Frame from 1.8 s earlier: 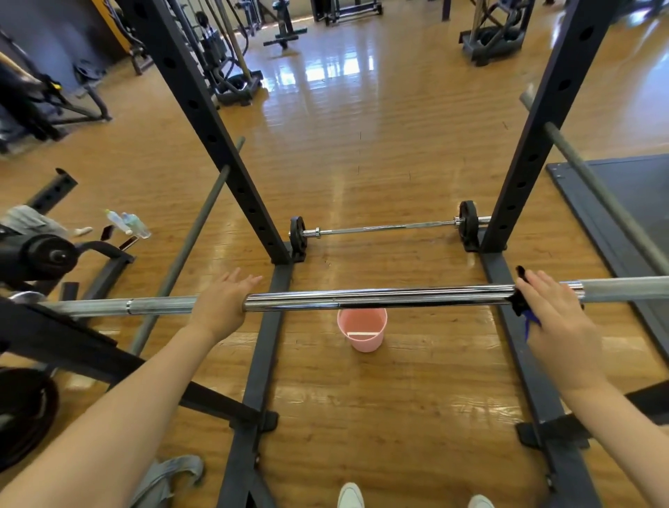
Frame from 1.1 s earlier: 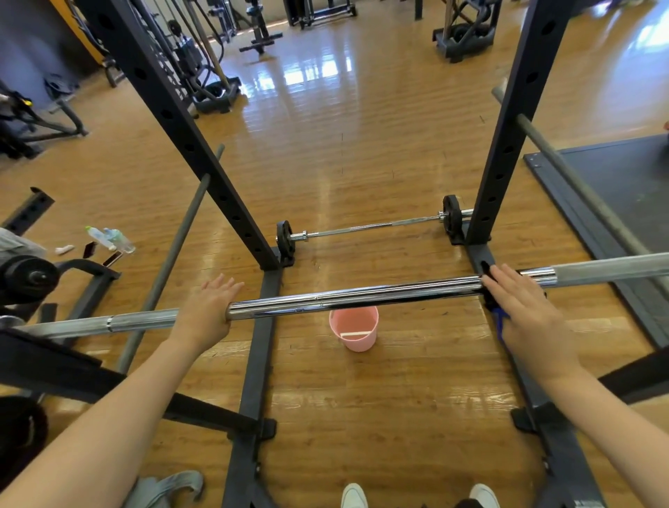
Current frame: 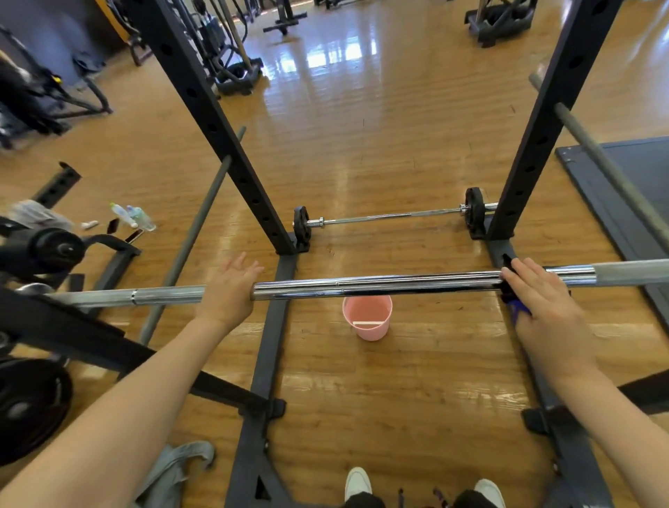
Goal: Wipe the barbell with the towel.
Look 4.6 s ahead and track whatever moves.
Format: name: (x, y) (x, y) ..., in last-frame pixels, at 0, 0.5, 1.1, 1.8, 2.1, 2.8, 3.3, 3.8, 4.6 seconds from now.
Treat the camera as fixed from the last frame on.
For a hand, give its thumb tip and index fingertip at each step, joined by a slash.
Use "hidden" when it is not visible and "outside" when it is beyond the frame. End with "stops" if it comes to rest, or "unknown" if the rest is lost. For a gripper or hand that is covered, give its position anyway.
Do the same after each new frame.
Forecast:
blue and black towel: (512, 291) (532, 284) (514, 297) (533, 287) (501, 286) (569, 285) (515, 287) (507, 288) (470, 288)
left hand: (242, 289)/(257, 264) (243, 300)/(254, 264) (246, 282)/(261, 267) (240, 287)/(248, 253) (240, 289)/(250, 255) (238, 293)/(248, 258) (237, 297)/(246, 262) (238, 304)/(240, 263) (238, 286)/(251, 259)
right hand: (525, 306)/(510, 271) (548, 292)/(536, 262) (530, 295)/(515, 270) (548, 291)/(536, 263) (507, 287)/(494, 266) (572, 278)/(569, 258) (523, 300)/(513, 267) (524, 292)/(509, 265) (490, 297)/(470, 269)

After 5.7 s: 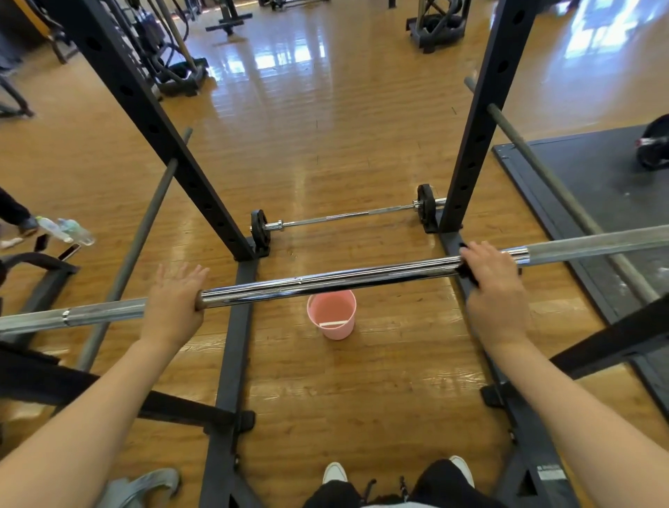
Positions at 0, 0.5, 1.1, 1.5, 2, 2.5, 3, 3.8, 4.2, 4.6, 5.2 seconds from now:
blue and black towel: (467, 268) (452, 274) (485, 266) (464, 271) (439, 273) (435, 277) (442, 291) (436, 274) (415, 276) (420, 274) (464, 270)
left hand: (190, 307)/(200, 275) (189, 304)/(203, 274) (202, 309)/(195, 277) (196, 299)/(206, 283) (196, 295)/(205, 265) (199, 294)/(208, 270) (195, 300)/(204, 278) (190, 306)/(199, 282) (188, 306)/(198, 272) (196, 294)/(224, 280) (198, 296)/(216, 266)
right hand: (473, 275)/(466, 249) (457, 278)/(448, 254) (490, 270)/(480, 248) (472, 274)/(462, 253) (449, 278)/(439, 255) (445, 281)/(430, 260) (450, 289)/(435, 265) (446, 284)/(430, 260) (428, 284)/(409, 260) (432, 281)/(416, 257) (473, 279)/(462, 253)

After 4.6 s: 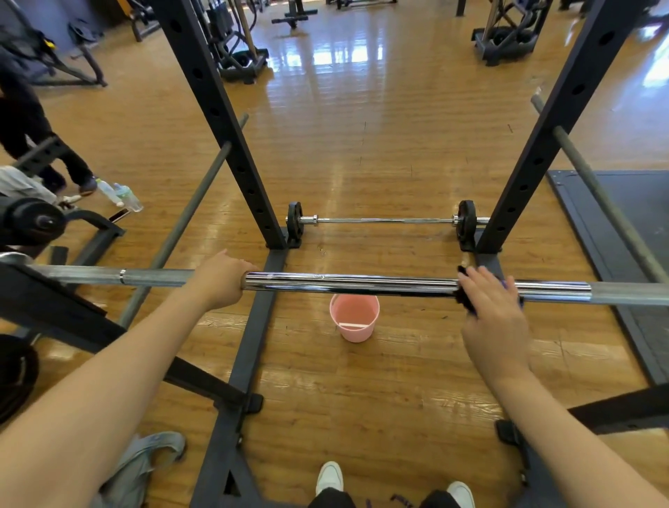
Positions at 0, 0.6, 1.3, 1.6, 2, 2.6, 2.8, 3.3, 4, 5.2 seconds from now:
blue and black towel: (465, 293) (514, 296) (471, 299) (456, 302) (450, 299) (470, 293) (479, 296) (516, 299) (503, 299) (428, 296)
left hand: (239, 274)/(266, 265) (241, 277)/(262, 251) (216, 286)/(235, 258) (231, 273)/(251, 248) (232, 278)/(250, 250) (232, 279)/(248, 253) (233, 279)/(248, 254) (229, 278)/(244, 256) (223, 287)/(238, 268) (228, 275)/(252, 248)
right hand: (477, 302)/(464, 275) (523, 307)/(515, 279) (482, 309)/(467, 280) (467, 307)/(454, 281) (450, 305)/(460, 270) (482, 296)/(468, 271) (484, 295)/(475, 271) (529, 300)/(519, 275) (513, 305)/(506, 273) (446, 306)/(426, 274)

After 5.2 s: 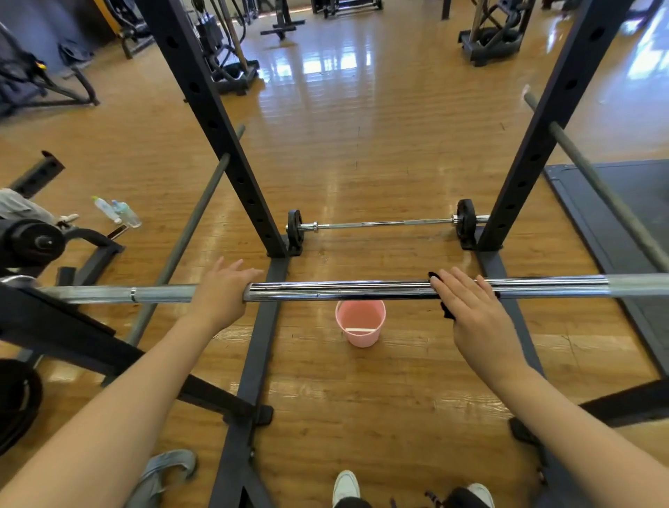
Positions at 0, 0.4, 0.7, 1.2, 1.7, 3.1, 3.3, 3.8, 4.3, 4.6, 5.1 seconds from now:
blue and black towel: (445, 297) (452, 298) (515, 298) (465, 298) (469, 296) (436, 300) (484, 299) (490, 298) (483, 295) (435, 301) (493, 300)
left hand: (241, 287)/(263, 258) (239, 291)/(260, 265) (238, 294)/(257, 268) (236, 292)/(256, 270) (238, 293)/(255, 282) (245, 287)/(261, 264) (245, 287)/(259, 267) (245, 291)/(257, 269) (241, 295)/(254, 276) stops
right hand: (464, 307)/(441, 276) (466, 296)/(449, 273) (520, 303)/(511, 272) (472, 302)/(459, 276) (478, 291)/(467, 273) (449, 297)/(434, 276) (499, 297)/(479, 274) (507, 299)/(491, 275) (505, 307)/(489, 278) (452, 303)/(435, 278) (507, 315)/(489, 279)

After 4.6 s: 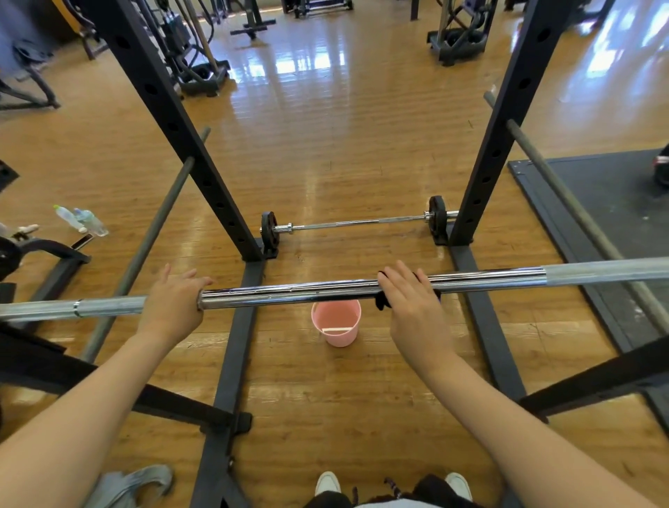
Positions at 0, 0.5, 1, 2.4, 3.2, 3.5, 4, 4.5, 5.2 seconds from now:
blue and black towel: (385, 299) (441, 294) (405, 285) (410, 287) (410, 289) (396, 289) (380, 289) (364, 291) (422, 287)
left hand: (195, 302)/(209, 284) (191, 306)/(206, 286) (191, 303)/(207, 287) (195, 303)/(210, 286) (196, 296)/(209, 274) (198, 298)/(218, 272) (198, 300)/(214, 271) (190, 308)/(201, 281) (192, 294)/(200, 275)
right hand: (401, 300)/(385, 276) (455, 308)/(437, 274) (393, 297)/(405, 275) (424, 317)/(414, 259) (414, 303)/(406, 268) (405, 301)/(393, 269) (389, 291)/(379, 269) (373, 294)/(359, 271) (434, 291)/(420, 266)

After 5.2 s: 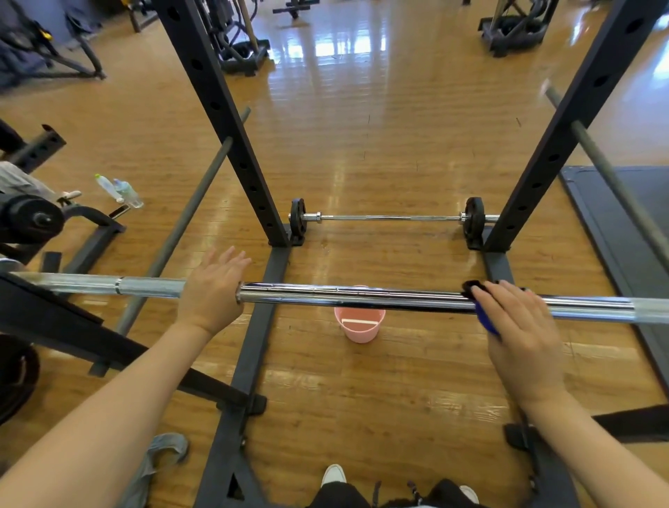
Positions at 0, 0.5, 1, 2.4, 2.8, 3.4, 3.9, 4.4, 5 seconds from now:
blue and black towel: (482, 307) (419, 302) (427, 301) (464, 308) (443, 305) (445, 305) (450, 304) (384, 298) (388, 297)
left hand: (231, 284)/(240, 264) (236, 279)/(240, 253) (231, 284)/(238, 253) (230, 285)/(238, 256) (234, 281)/(238, 260) (234, 281)/(261, 259) (237, 286)/(257, 244) (238, 285)/(258, 245) (233, 289)/(252, 252)
right hand: (495, 312)/(483, 283) (442, 307)/(421, 283) (438, 300)/(425, 280) (476, 321)/(468, 285) (452, 307)/(445, 281) (454, 320)/(442, 285) (466, 307)/(449, 281) (403, 319)/(384, 280) (394, 294)/(386, 279)

